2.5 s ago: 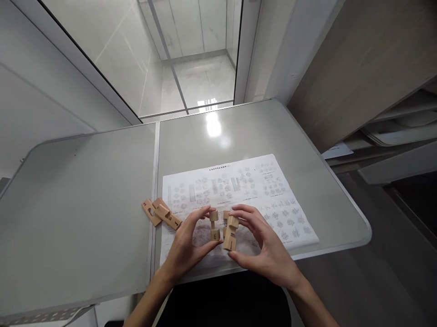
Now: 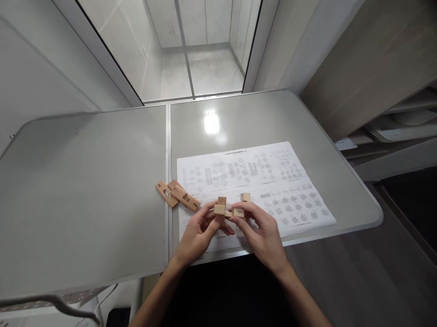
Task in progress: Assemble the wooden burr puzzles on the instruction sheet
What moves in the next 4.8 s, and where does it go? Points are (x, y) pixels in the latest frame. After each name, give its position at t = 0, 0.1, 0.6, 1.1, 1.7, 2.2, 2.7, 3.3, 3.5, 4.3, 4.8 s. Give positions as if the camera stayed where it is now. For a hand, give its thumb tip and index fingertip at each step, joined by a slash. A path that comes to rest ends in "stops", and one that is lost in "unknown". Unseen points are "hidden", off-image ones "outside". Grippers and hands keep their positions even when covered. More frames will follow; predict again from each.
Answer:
notched wooden block marked 1: (221, 208) (222, 207) (225, 208) (228, 213) (225, 225) (227, 228) (228, 230) (230, 234) (230, 234) (218, 215) (222, 218)
notched light wooden block: (236, 213) (234, 213) (233, 215) (233, 216) (232, 217) (223, 216) (224, 219) (225, 224) (224, 223) (219, 208) (222, 209)
notched wooden block marked 2: (246, 199) (246, 199) (246, 199) (246, 199) (246, 199) (246, 199) (246, 199) (246, 199) (246, 199) (246, 199) (252, 212)
left hand: (226, 215)/(229, 202) (228, 217)/(230, 203) (229, 221)/(226, 197) (233, 229)/(233, 209) (233, 236)/(236, 226) (234, 247)/(232, 206) (235, 248)/(231, 212) (237, 253)/(233, 214) (238, 253)/(234, 215) (228, 227)/(223, 202) (231, 234)/(226, 202)
right hand: (233, 216)/(231, 209) (232, 216)/(230, 210) (233, 219)/(234, 213) (234, 220)/(236, 215) (234, 223)/(237, 218) (234, 212)/(234, 217) (234, 213)/(237, 224) (235, 216)/(238, 226) (235, 214)/(237, 225) (245, 217)/(247, 192) (241, 227)/(251, 200)

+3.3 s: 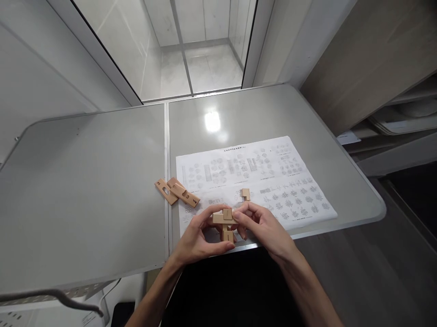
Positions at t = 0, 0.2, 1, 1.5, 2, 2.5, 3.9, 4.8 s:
notched wooden block marked 1: (228, 229) (228, 229) (215, 211) (219, 213) (219, 213) (223, 216) (229, 232) (239, 216)
notched light wooden block: (222, 219) (221, 218) (216, 203) (219, 205) (218, 204) (219, 207) (223, 219) (238, 208)
notched wooden block marked 2: (245, 195) (245, 195) (245, 195) (249, 207) (240, 213) (239, 211) (233, 226) (243, 208)
left hand: (235, 248)/(231, 209) (236, 248)/(231, 210) (225, 222)/(221, 198) (229, 229)/(223, 198) (229, 226)/(222, 197) (234, 230)/(221, 196) (239, 254)/(234, 209) (234, 248)/(231, 199)
right hand: (231, 211)/(236, 221) (232, 209)/(234, 220) (243, 213)/(245, 188) (238, 222)/(248, 195) (241, 210)/(240, 205) (241, 212)/(238, 215) (239, 222)/(234, 220) (251, 206)/(254, 233)

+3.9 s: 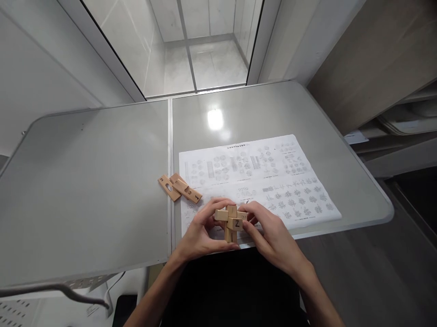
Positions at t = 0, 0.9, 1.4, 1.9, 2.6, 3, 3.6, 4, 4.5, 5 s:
notched wooden block marked 1: (231, 229) (241, 213) (289, 149) (286, 149) (283, 150) stops
notched light wooden block: (225, 216) (241, 205) (290, 145) (287, 146) stops
notched wooden block marked 2: (236, 223) (246, 206) (292, 147) (289, 148) (285, 149) stops
flat slotted wooden slat marked 3: (169, 188) (169, 188) (169, 188) (169, 188) (169, 188) (169, 188) (169, 194) (167, 194) (171, 195) (185, 195)
flat notched wooden slat marked 1: (187, 191) (187, 191) (187, 191) (187, 191) (187, 191) (187, 191) (183, 188) (183, 186) (186, 188) (206, 192)
flat notched wooden slat: (176, 179) (176, 179) (176, 179) (176, 179) (176, 179) hidden hidden hidden hidden (195, 188)
left hand: (241, 251)/(237, 206) (236, 245)/(234, 197) (233, 222)/(237, 210) (233, 221)/(238, 213) (207, 214)/(210, 211) (203, 206)/(174, 176) (193, 201)/(172, 171) (187, 198)/(173, 173) (190, 201)/(177, 175) (208, 207)/(202, 177)
right hand: (241, 220)/(236, 218) (254, 204)/(256, 231) (294, 145)/(292, 166) unknown

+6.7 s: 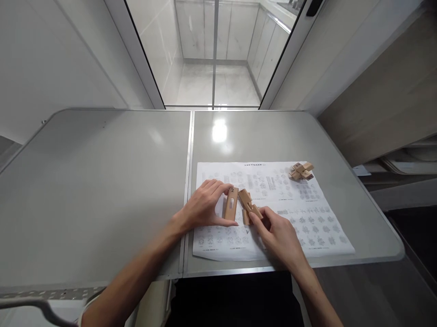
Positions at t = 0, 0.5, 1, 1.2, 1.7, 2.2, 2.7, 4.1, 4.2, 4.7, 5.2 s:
flat slotted wooden slat marked 3: (231, 204) (234, 199) (237, 205) (236, 205) (237, 205) (240, 203) (240, 203) (238, 205) (239, 206) (240, 210) (247, 222)
flat notched wooden slat marked 1: (250, 205) (250, 215) (253, 219) (253, 219) (253, 217) (255, 215) (255, 215) (254, 217) (254, 217) (253, 219) (243, 219)
left hand: (239, 226)/(235, 190) (240, 226)/(238, 184) (235, 237)/(246, 188) (235, 239)/(246, 187) (235, 240)/(247, 185) (238, 236)/(246, 183) (239, 236)/(246, 183) (236, 242)/(247, 186) (235, 243)/(246, 187) (238, 247)/(249, 192) (242, 253)/(255, 201)
right hand: (251, 213)/(257, 225) (259, 217)/(263, 235) (261, 221)/(262, 237) (261, 221)/(263, 237) (261, 220)/(261, 235) (263, 220)/(262, 233) (263, 220)/(263, 233) (262, 219)/(264, 235) (261, 219)/(264, 235) (261, 221)/(263, 237) (257, 223)/(260, 239)

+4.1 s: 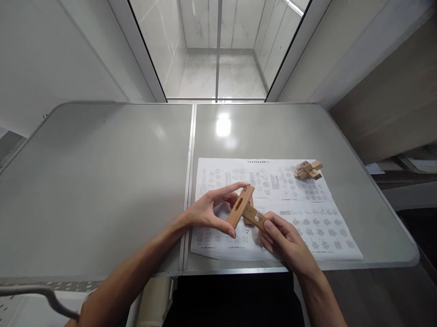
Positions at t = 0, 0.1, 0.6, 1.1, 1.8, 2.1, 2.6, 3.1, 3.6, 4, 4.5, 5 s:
flat slotted wooden slat marked 3: (240, 205) (240, 206) (241, 210) (248, 222) (248, 226) (247, 225) (245, 222) (245, 220) (241, 213) (241, 206) (230, 192) (235, 193)
flat notched wooden slat marked 1: (255, 217) (255, 217) (254, 219) (244, 219) (240, 219) (240, 220) (244, 220) (245, 219) (246, 216) (248, 212) (237, 204) (235, 209)
flat notched wooden slat: (249, 221) (249, 221) (249, 221) (249, 221) (249, 221) (249, 221) (249, 221) (249, 221) (249, 221) (249, 221) (249, 221) (247, 209)
left hand: (236, 244)/(249, 184) (236, 244)/(249, 185) (238, 248)/(252, 190) (243, 254)/(257, 200) (245, 260)/(265, 205) (245, 257)/(263, 207) (242, 254)/(260, 201) (242, 252)/(260, 200) (243, 209)/(255, 195) (241, 199)/(249, 211) (230, 183)/(239, 194) (232, 185)/(237, 200)
right hand: (264, 220)/(266, 236) (263, 220)/(266, 236) (263, 222)/(265, 238) (259, 223)/(262, 239) (253, 225)/(258, 242) (254, 226)/(259, 243) (258, 226)/(262, 241) (258, 224)/(263, 240) (257, 217)/(262, 236) (256, 215)/(256, 231) (250, 214)/(254, 203) (245, 223)/(245, 193)

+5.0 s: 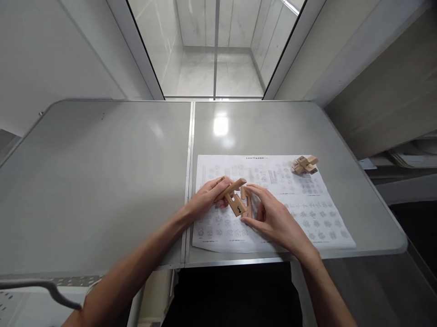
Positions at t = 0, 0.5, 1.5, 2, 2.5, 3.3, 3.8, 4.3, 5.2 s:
flat slotted wooden slat marked 3: (234, 187) (244, 198) (246, 201) (244, 204) (244, 196) (232, 200) (235, 192) (233, 195) (233, 203)
flat notched wooden slat marked 1: (235, 203) (243, 210) (239, 214) (233, 212) (232, 213) (231, 215) (234, 208) (231, 209) (232, 215)
flat notched wooden slat: (247, 202) (264, 195) (244, 204) (238, 203) (236, 199) (232, 200) (235, 194) (234, 196) (231, 205)
left hand: (232, 179)/(236, 194) (244, 193)/(241, 201) (242, 199)/(238, 201) (241, 194)/(232, 199) (236, 187)/(234, 193) (234, 188)/(237, 201) (238, 186)/(250, 189) (233, 181)/(247, 188) (223, 178)/(242, 191)
right hand: (245, 217)/(244, 188) (257, 205)/(266, 187) (240, 215)/(248, 196) (232, 215)/(245, 200) (234, 205)/(246, 198) (241, 204)/(241, 201) (244, 197)/(242, 195) (241, 199)/(237, 195) (241, 202)/(246, 208)

